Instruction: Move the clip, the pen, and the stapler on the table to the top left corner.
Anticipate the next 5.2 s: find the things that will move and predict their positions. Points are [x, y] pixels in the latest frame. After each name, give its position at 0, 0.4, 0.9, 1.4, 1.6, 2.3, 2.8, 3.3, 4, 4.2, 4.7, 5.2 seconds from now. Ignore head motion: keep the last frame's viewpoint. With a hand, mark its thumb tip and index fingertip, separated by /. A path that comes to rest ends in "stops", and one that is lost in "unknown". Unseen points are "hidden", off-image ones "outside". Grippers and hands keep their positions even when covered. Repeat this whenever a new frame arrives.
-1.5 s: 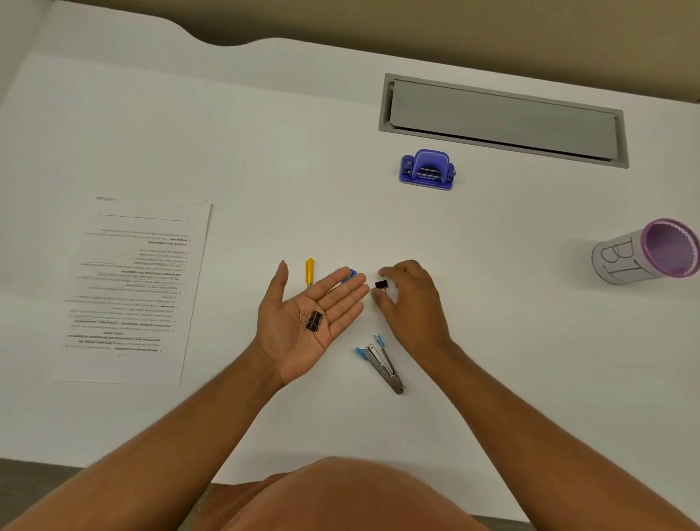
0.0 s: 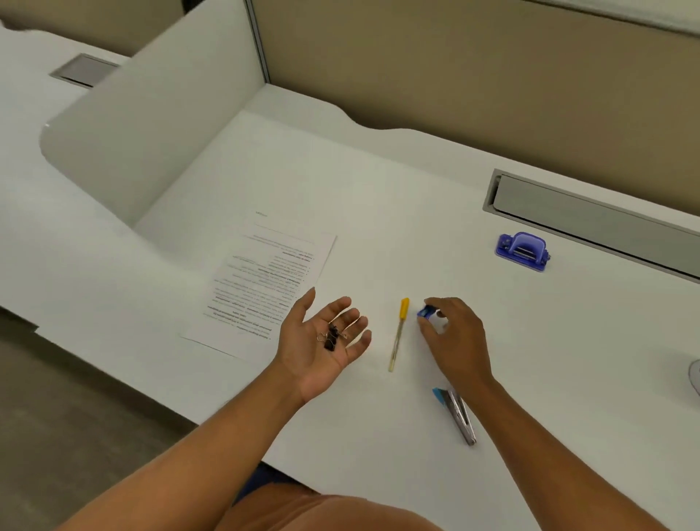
larger black binder clip: [330, 343] [251, 253] hidden hidden hidden [272, 130] stops
small black binder clip: [332, 332] [252, 244] hidden hidden hidden [287, 110] stops
small blue pencil sharpener: [427, 312] [333, 240] [296, 137] [300, 127] stops
yellow-capped pen: [399, 332] [399, 332] [399, 332] [399, 332] [399, 332] [399, 332] [399, 332] [399, 332] [370, 275] [328, 232] [259, 146] [255, 119]
silver and blue stapler: [458, 415] [458, 415] [458, 415] [458, 415] [458, 415] [458, 415] [458, 415] [453, 405] [422, 325] [381, 260] [315, 164] [294, 140]
left hand: [321, 291]/[352, 305] [247, 212]/[247, 227] [259, 125]/[263, 118] [284, 114]/[293, 106] [286, 118]/[294, 110] [266, 111]/[266, 83] [355, 325]/[362, 268] [408, 356]/[390, 351] [356, 290]/[355, 290] [314, 245]/[315, 245] [250, 162]/[250, 167] [244, 138]/[239, 142]
right hand: [422, 321]/[425, 305] [328, 249]/[328, 231] [291, 143]/[296, 131] [297, 130]/[302, 121] [294, 130]/[303, 115] [305, 197]/[315, 166] [395, 347]/[415, 317] [439, 412]/[466, 382] [415, 334]/[421, 316] [378, 271]/[382, 263] [313, 170]/[317, 158] [291, 142]/[293, 135]

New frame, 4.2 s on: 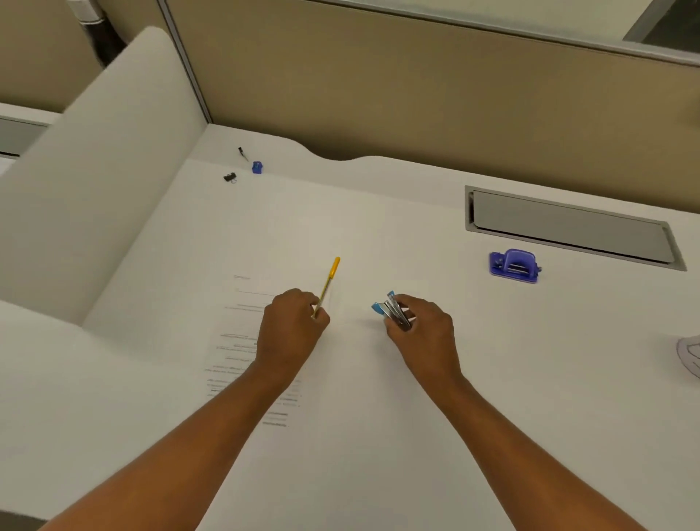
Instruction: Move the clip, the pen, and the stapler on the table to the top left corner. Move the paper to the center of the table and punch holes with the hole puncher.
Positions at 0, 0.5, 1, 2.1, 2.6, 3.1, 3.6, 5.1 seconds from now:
yellow-capped pen: [326, 288] [224, 203] [213, 172] [219, 172] stops
silver and blue stapler: [395, 312] [287, 207] [254, 182] stops
printed paper sheets: [252, 356] [252, 356] [252, 356] [252, 356] [252, 356] [252, 356] [267, 351] [333, 391]
left hand: [316, 308]/[315, 306] [215, 220]/[217, 226] [199, 191]/[196, 198] [268, 311]/[265, 292] [268, 386]/[259, 361] [271, 409]/[255, 366] [274, 412]/[255, 366] [283, 332]/[289, 333]
right hand: [393, 323]/[395, 314] [290, 218]/[291, 204] [255, 188]/[256, 180] [331, 329]/[338, 312] [336, 370]/[342, 353] [302, 297]/[320, 273] [300, 288]/[318, 270] [372, 375]/[362, 363]

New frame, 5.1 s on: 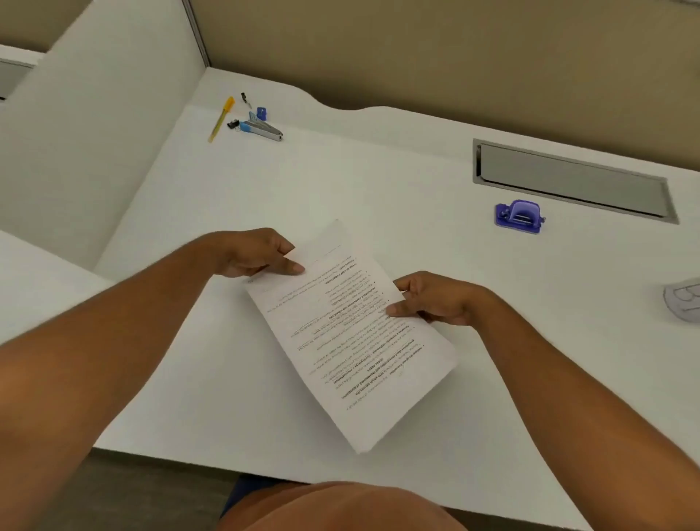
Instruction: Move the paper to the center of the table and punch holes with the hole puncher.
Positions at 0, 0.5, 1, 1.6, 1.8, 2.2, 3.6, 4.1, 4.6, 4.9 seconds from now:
printed paper sheets: [348, 331] [419, 312] [471, 321] [495, 323] [517, 311] [543, 289] [518, 272] [518, 270] [519, 268] [519, 264]
left hand: [300, 274]/[304, 277] [355, 285]/[358, 283] [407, 309]/[407, 299] [432, 300]/[436, 298] [428, 280]/[453, 306] [534, 331]/[516, 321] [523, 302]/[496, 288] [522, 300]/[496, 288] [524, 298]/[501, 287] [525, 293]/[502, 283]
right hand: [388, 312]/[376, 304] [496, 327]/[472, 327] [542, 341]/[539, 338] [568, 343]/[566, 342] [592, 332]/[589, 330] [600, 309]/[594, 308] [540, 217]/[534, 193] [534, 223]/[525, 201] stops

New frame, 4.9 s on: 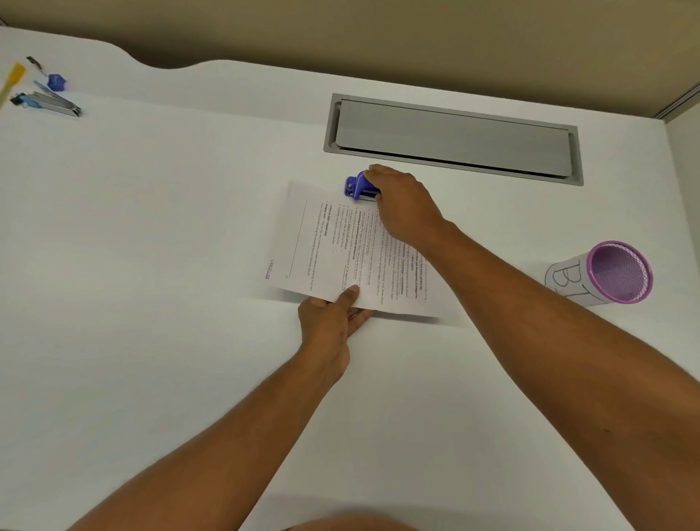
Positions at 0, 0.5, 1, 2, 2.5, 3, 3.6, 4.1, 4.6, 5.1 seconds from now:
printed paper sheets: [361, 252] [362, 244] [361, 245] [359, 243] [359, 243] [359, 251] [351, 282] [325, 308] [251, 335] [142, 314]
left hand: [359, 290]/[343, 276] [361, 280]/[346, 269] [361, 282]/[347, 272] [360, 283]/[344, 271] [361, 282]/[345, 271] [359, 289]/[342, 277] [344, 324]/[331, 308] [318, 353]/[304, 335] [245, 387]/[232, 362] outside/[34, 317]
right hand: [382, 201]/[374, 166] [383, 200]/[372, 166] [379, 204]/[372, 165] [362, 204]/[367, 175] [362, 202]/[370, 170] [365, 203]/[369, 169] [377, 185]/[373, 170] [422, 291]/[441, 279] [335, 321]/[332, 314] [236, 305]/[237, 295]

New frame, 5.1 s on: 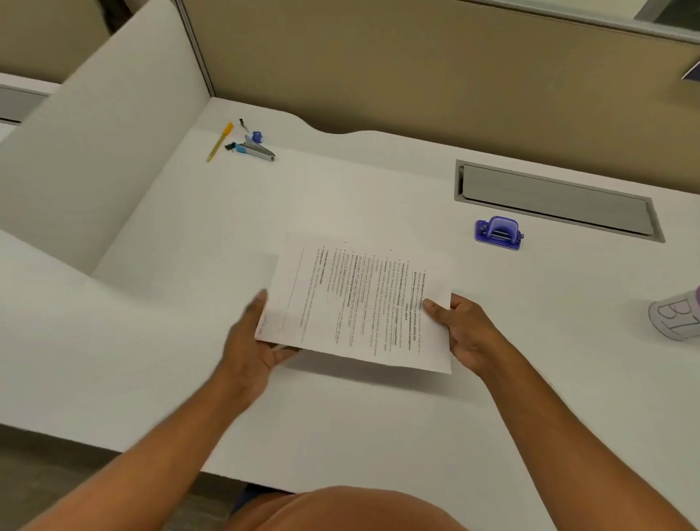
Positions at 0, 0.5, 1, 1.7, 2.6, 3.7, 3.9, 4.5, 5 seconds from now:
printed paper sheets: [360, 302] [357, 269] [431, 278] [452, 290] [407, 284] [309, 294] [286, 291] [224, 277] [226, 272]
left hand: [268, 293]/[287, 296] [279, 262]/[282, 259] [346, 275]/[350, 267] [354, 281]/[355, 275] [325, 313]/[331, 309] [247, 262]/[258, 266] [233, 263]/[239, 260] [182, 256]/[181, 254] [185, 247]/[182, 245]
right hand: [424, 303]/[419, 297] [424, 275]/[424, 266] [505, 296]/[503, 284] [526, 312]/[534, 299] [495, 268]/[503, 248] [339, 289]/[342, 278] [314, 281]/[318, 272] [273, 271]/[281, 267] [270, 266]/[282, 264]

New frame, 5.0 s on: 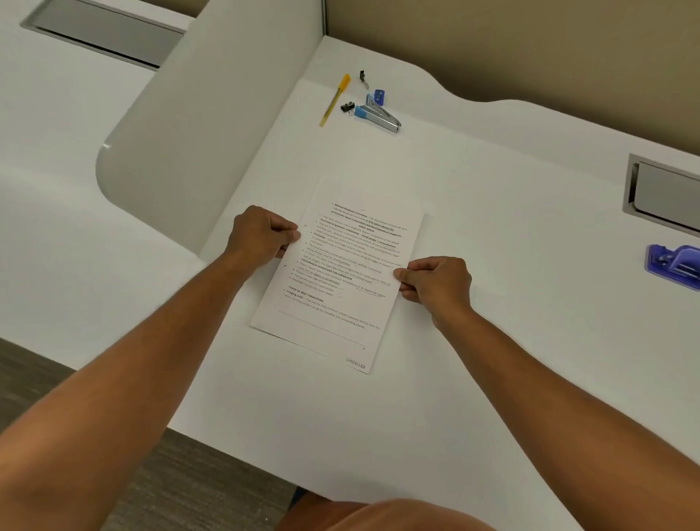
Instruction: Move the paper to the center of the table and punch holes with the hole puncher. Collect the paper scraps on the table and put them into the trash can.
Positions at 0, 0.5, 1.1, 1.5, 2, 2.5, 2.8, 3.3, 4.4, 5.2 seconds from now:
printed paper sheets: [341, 272] [356, 279] [356, 280] [349, 274] stops
left hand: [297, 235]/[292, 230] [306, 248]/[304, 239] [307, 248]/[303, 241] [301, 243]/[298, 235] [299, 236]/[293, 232] [417, 310]/[437, 312] [451, 332]/[477, 332] [475, 321]/[503, 321] [472, 327]/[511, 328] [481, 322]/[514, 325]
right hand: [396, 274]/[409, 273] [412, 284]/[422, 280] [414, 281]/[423, 283] [405, 281]/[416, 277] [420, 266]/[422, 279] [560, 374]/[548, 358] [590, 378]/[583, 354] [521, 394]/[534, 351] [559, 404]/[568, 380] [538, 385]/[539, 380]

